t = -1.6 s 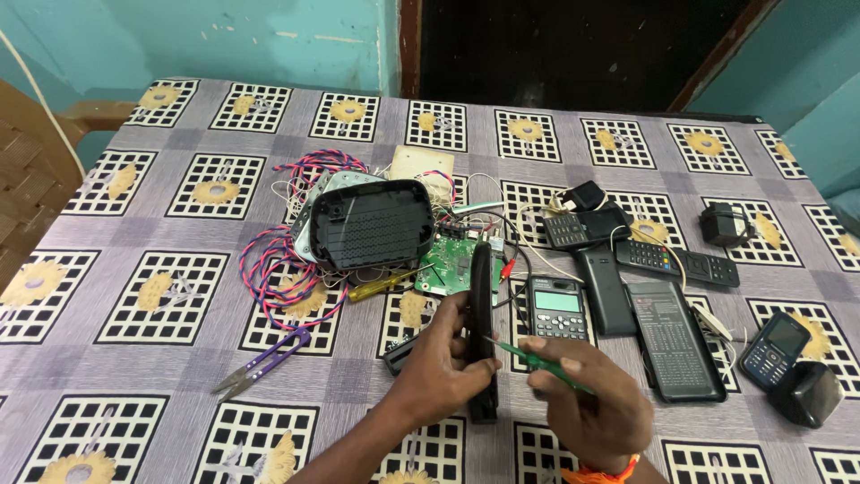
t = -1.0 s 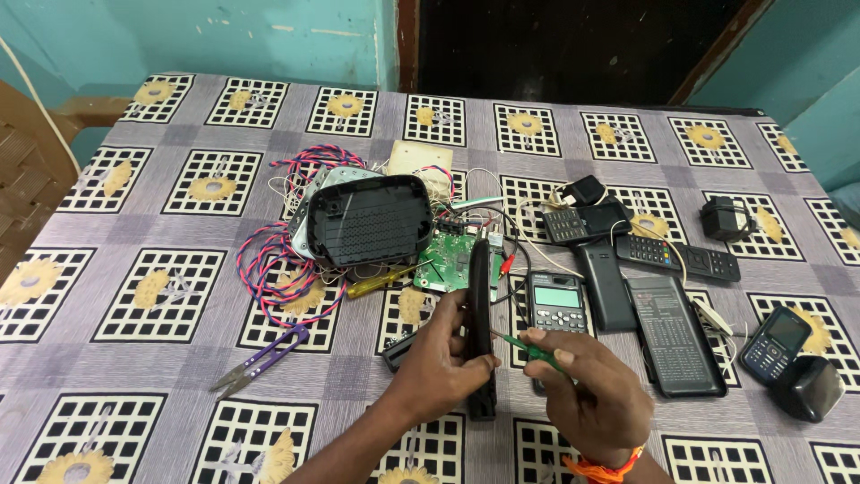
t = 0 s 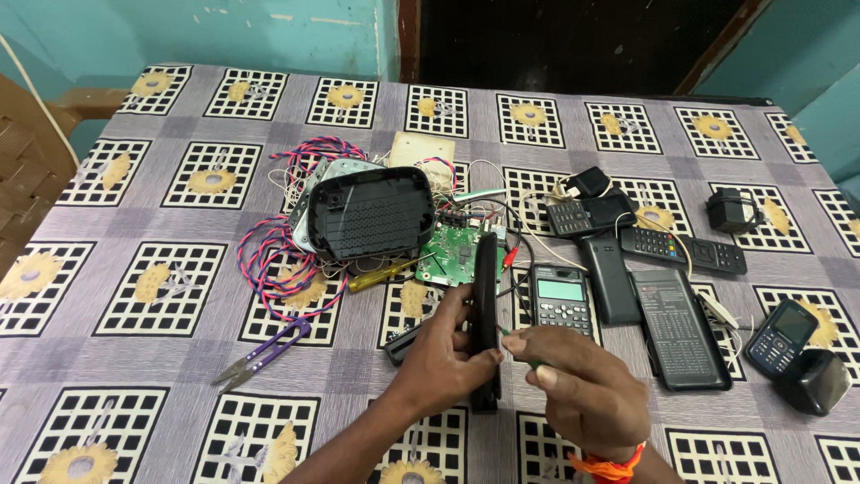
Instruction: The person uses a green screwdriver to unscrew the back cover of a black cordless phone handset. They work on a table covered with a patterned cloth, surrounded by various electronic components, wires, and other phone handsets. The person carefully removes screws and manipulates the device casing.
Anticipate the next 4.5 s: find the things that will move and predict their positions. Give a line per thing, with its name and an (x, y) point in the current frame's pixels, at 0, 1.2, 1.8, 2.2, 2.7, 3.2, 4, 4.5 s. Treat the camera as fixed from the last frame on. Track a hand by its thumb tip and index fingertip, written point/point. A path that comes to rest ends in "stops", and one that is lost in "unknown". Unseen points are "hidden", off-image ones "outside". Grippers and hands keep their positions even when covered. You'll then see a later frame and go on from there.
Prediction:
black remote control: (484, 315) (487, 329) (488, 334) (489, 336) (488, 338) (489, 339) (488, 346) (491, 348)
green screwdriver: (521, 348) (553, 336) (559, 333) (562, 333) (567, 333) (605, 330) (584, 316) (590, 314)
left hand: (498, 354)/(480, 284) (496, 348)/(484, 280) (499, 352)/(491, 291) (500, 354)/(490, 293) (500, 353)/(489, 293) (502, 357)/(497, 298) stops
right hand: (539, 364)/(544, 361) (584, 340)/(606, 329) (585, 343)/(595, 328) (586, 338)/(597, 327) (576, 337)/(609, 320) (638, 335)/(659, 313) (604, 326)/(616, 311) (604, 319)/(621, 306)

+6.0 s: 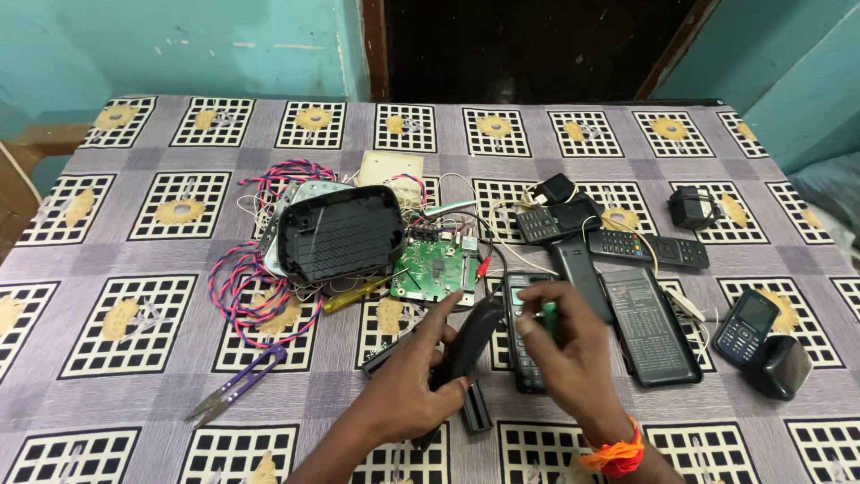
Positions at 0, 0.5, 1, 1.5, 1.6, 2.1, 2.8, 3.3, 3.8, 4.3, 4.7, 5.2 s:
black remote control: (460, 363) (459, 378) (442, 403) (427, 412) (426, 411) (423, 409) (419, 410) (417, 407) (420, 407) (434, 396) (441, 385) (445, 381)
green screwdriver: (550, 317) (527, 326) (516, 339) (538, 326) (536, 329) (526, 340) (517, 348) (503, 354) (517, 360) (539, 320) (487, 361) (490, 358)
left hand: (463, 385)/(456, 291) (468, 399)/(470, 324) (471, 376)/(470, 350) (465, 380)/(458, 364) (463, 378)/(457, 363) (458, 371)/(449, 360) (457, 375)/(451, 361) (456, 375)/(451, 360) (457, 378)/(451, 356) (461, 364)/(451, 336) (449, 343)/(450, 323) (445, 340)/(451, 318)
right hand: (524, 323)/(525, 298) (492, 333)/(495, 308) (482, 351)/(484, 330) (558, 318)/(554, 304) (558, 319)/(556, 306) (539, 343)/(548, 332) (527, 352)/(534, 333) (518, 353)/(514, 346) (511, 354)/(528, 342) (513, 330)/(512, 308) (445, 388)/(453, 338) (455, 381)/(456, 339)

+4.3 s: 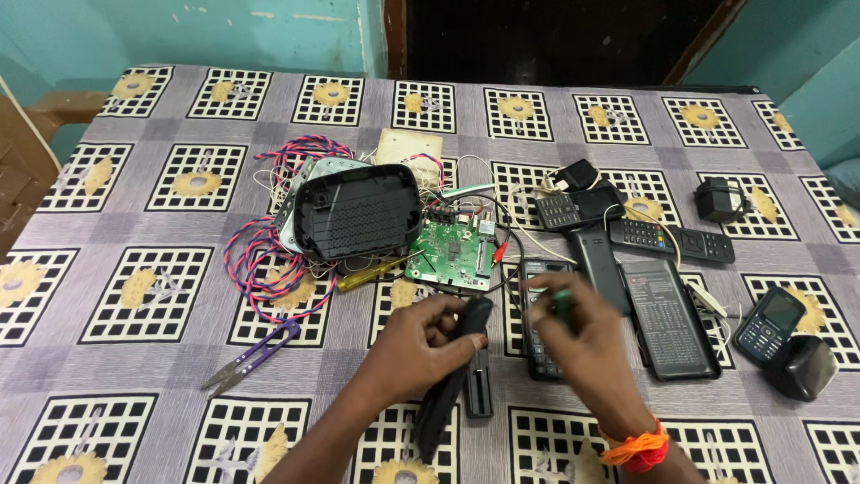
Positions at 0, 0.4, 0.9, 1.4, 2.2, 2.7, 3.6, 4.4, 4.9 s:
black remote control: (449, 376) (457, 366) (461, 362) (450, 363) (455, 382) (464, 378) (452, 291) (435, 292) (433, 290)
green screwdriver: (560, 307) (505, 345) (508, 342) (541, 326) (528, 318) (534, 320) (542, 326) (541, 306) (525, 337)
left hand: (478, 346)/(468, 319) (467, 325)/(468, 305) (463, 321)/(470, 300) (444, 300)/(477, 295) (488, 347)/(500, 347) (489, 367)/(496, 327) (424, 288)/(432, 263) (452, 307)/(437, 277) (453, 309)/(430, 270)
right hand: (534, 315)/(533, 293) (462, 370)/(471, 321) (472, 363)/(473, 322) (503, 331)/(503, 293) (501, 335)/(491, 300) (505, 342)/(500, 303) (497, 337)/(512, 314) (566, 306)/(560, 283) (552, 339)/(556, 324)

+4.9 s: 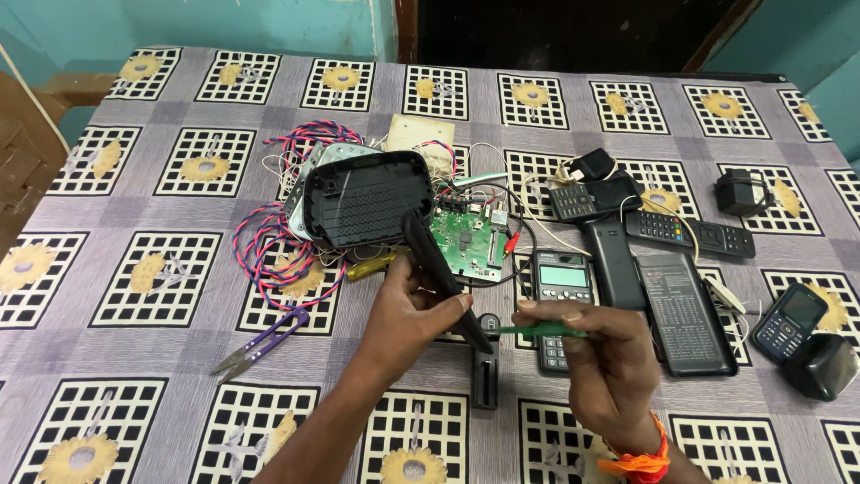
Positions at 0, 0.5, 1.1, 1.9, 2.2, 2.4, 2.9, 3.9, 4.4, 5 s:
black remote control: (445, 280) (445, 280) (444, 279) (443, 284) (463, 289) (428, 278) (450, 283) (472, 309) (461, 302) (459, 294)
green screwdriver: (540, 329) (534, 330) (533, 333) (524, 340) (545, 318) (558, 304) (548, 333) (559, 331) (547, 338) hidden
left hand: (465, 299)/(442, 259) (465, 300)/(442, 260) (463, 298)/(440, 259) (461, 292)/(441, 255) (474, 302)/(461, 283) (437, 280)/(429, 258) (462, 302)/(450, 250) (480, 318)/(470, 282) (459, 293)/(461, 283) (427, 265)/(426, 258)
right hand: (568, 331)/(573, 317) (561, 334)/(565, 322) (555, 335)/(558, 324) (545, 333)/(551, 336) (506, 339)/(507, 340) (563, 302)/(584, 298) (558, 337)/(580, 327) (570, 334)/(602, 326) (553, 341)/(581, 332) (489, 355)/(503, 304)

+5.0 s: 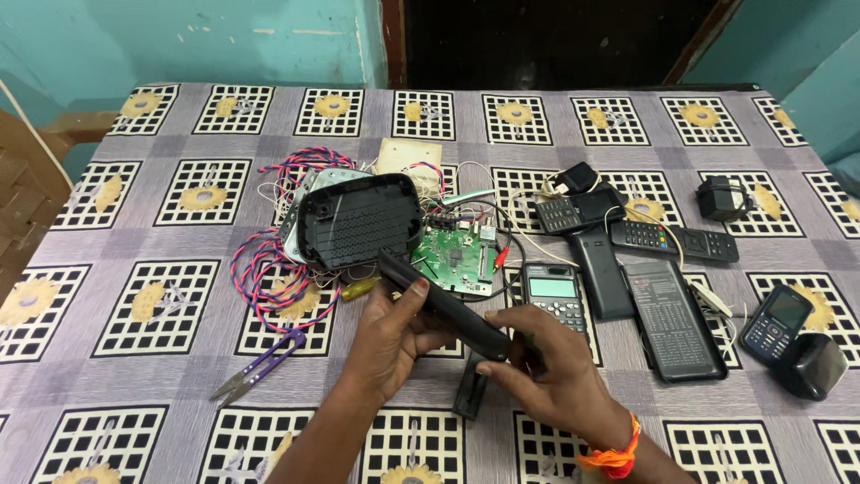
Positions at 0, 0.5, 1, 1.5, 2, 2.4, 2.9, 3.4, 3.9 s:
black remote control: (450, 309) (462, 314) (439, 308) (414, 287) (393, 275) stops
green screwdriver: hidden hidden hidden (566, 332) (538, 339) (526, 338) (513, 329) (490, 327) (488, 327)
left hand: (418, 283)/(418, 275) (437, 295)/(385, 263) (443, 303)/(445, 290) (419, 284)/(412, 265) (387, 265)/(400, 255) (393, 266)/(403, 257) (393, 269)/(391, 257) (394, 270)/(392, 258) (406, 276)/(397, 256)
right hand: (482, 368)/(493, 318) (486, 368)/(495, 322) (503, 365)/(484, 330) (557, 334)/(541, 327) (543, 348)/(556, 339) (536, 346)/(547, 340) (517, 342)/(523, 321) (499, 342)/(504, 323) (502, 336)/(501, 334)

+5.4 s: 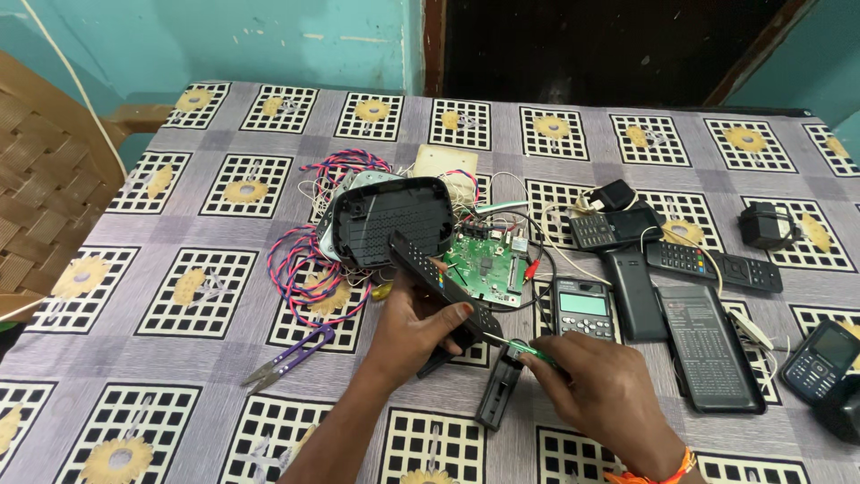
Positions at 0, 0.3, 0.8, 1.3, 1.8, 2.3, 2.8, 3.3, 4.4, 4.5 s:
right hand: (528, 359)/(538, 349) (527, 361)/(530, 345) (530, 367)/(537, 355) (528, 363)/(537, 343) (526, 367)/(538, 364) (524, 362)/(530, 365) (525, 366)/(526, 348) (530, 368)/(534, 352) (527, 367)/(535, 365) (525, 362)/(533, 365)

